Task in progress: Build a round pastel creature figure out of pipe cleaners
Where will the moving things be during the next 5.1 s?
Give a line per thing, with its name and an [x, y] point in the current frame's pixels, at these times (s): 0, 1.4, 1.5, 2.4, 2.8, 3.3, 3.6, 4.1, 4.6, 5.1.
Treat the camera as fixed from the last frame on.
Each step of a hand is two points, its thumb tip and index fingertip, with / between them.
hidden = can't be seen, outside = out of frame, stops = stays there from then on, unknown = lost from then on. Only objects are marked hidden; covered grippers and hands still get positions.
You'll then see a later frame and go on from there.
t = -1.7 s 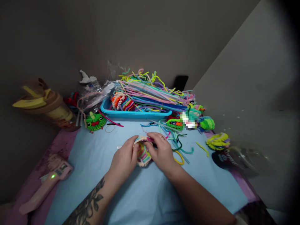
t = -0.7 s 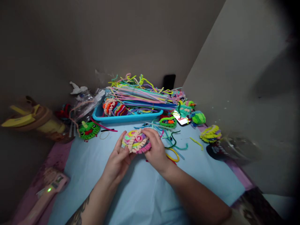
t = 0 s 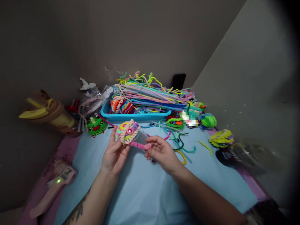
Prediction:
round pastel pipe cleaner creature: [128, 133] [133, 133] [133, 133] [138, 143] [144, 141] [142, 148] [140, 150] [138, 147] stops
left hand: [122, 138]/[116, 125] [124, 137]/[121, 126] [126, 137]/[122, 127] [134, 142]/[137, 130] [128, 136]/[137, 133] [152, 166]/[140, 132] [149, 166]/[142, 135] [146, 157]/[140, 136] [141, 152]/[142, 137] [142, 153]/[144, 139]
right hand: [146, 150]/[146, 143] [153, 147]/[152, 145] [159, 136]/[159, 136] [152, 140]/[152, 139] [155, 137]/[155, 138] [146, 147]/[149, 146] [145, 151]/[148, 150] [151, 148]/[149, 149] [149, 150]/[143, 149] [149, 151]/[144, 152]

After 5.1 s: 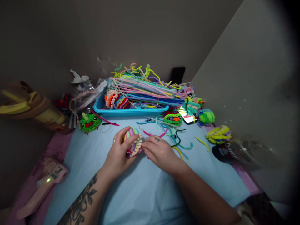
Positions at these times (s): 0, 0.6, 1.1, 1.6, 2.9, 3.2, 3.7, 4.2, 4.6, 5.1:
round pastel pipe cleaner creature: [133, 142] [135, 146] [137, 148] [138, 149] [140, 159] [141, 159] [141, 160] [142, 160] [143, 161] [137, 154]
left hand: [137, 151]/[139, 136] [141, 157]/[139, 137] [144, 163]/[140, 138] [143, 161]/[141, 140] [134, 168]/[140, 140] [132, 162]/[141, 140] [135, 163]/[144, 142] [138, 163]/[145, 142] [141, 166]/[146, 144] [141, 165]/[140, 138]
right hand: [144, 148]/[139, 149] [149, 142]/[144, 143] [151, 141]/[147, 142] [150, 140]/[147, 142] [150, 143]/[144, 141] [151, 144]/[142, 141] [150, 146]/[146, 148] [149, 146]/[146, 148] [151, 147]/[147, 147] [150, 144]/[145, 136]

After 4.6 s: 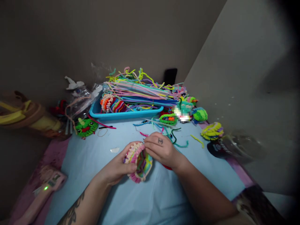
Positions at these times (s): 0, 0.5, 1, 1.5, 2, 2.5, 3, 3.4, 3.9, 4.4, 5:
round pastel pipe cleaner creature: [138, 162] [133, 155] [127, 146] [127, 145] [124, 143] [126, 143] [126, 142] [126, 142] [129, 144] stops
left hand: [136, 167]/[141, 145] [136, 166]/[136, 140] [135, 153]/[128, 136] [134, 151]/[128, 135] [130, 150]/[125, 134] [130, 149]/[129, 136] [129, 149]/[129, 135] [130, 149]/[129, 134] [134, 151]/[132, 136] [133, 151]/[131, 136] [133, 151]/[129, 135]
right hand: [146, 148]/[142, 148] [145, 145]/[139, 137] [142, 150]/[139, 149] [141, 149]/[138, 150] [139, 150]/[141, 152] [134, 150]/[139, 152] [136, 149]/[142, 151] [135, 152]/[141, 151] [139, 144]/[143, 146] [139, 143]/[143, 145] [144, 142]/[144, 141]

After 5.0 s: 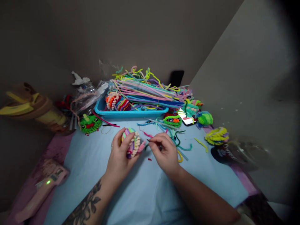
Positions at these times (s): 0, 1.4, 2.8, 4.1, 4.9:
round pastel pipe cleaner creature: [133, 143] [132, 143] [132, 143] [137, 146] [137, 148]
left hand: [137, 150]/[134, 134] [138, 150]/[135, 134] [138, 151]/[133, 134] [141, 155]/[142, 142] [141, 157]/[141, 145]

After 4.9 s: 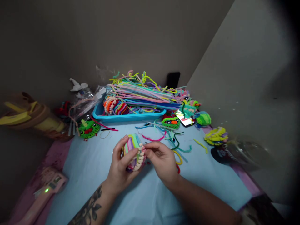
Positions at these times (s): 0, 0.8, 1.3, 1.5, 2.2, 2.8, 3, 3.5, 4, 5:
left hand: [139, 161]/[137, 149] [138, 160]/[139, 151] [136, 156]/[143, 150] [137, 156]/[142, 148] [138, 156]/[139, 145] [140, 159]/[141, 143] [140, 159]/[142, 144] [140, 162]/[142, 146] [140, 161]/[143, 146] [142, 163]/[142, 147]

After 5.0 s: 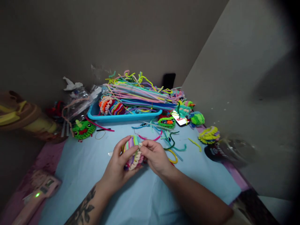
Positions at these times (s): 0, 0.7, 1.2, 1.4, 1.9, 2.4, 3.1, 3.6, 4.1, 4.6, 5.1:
left hand: [138, 163]/[138, 146] [139, 163]/[137, 147] [138, 161]/[134, 146] [138, 161]/[134, 146] [138, 162]/[138, 147] [138, 162]/[138, 147] [137, 163]/[137, 148] [138, 162]/[135, 146] [137, 159]/[132, 141] [142, 168]/[134, 142] [145, 174]/[135, 144]

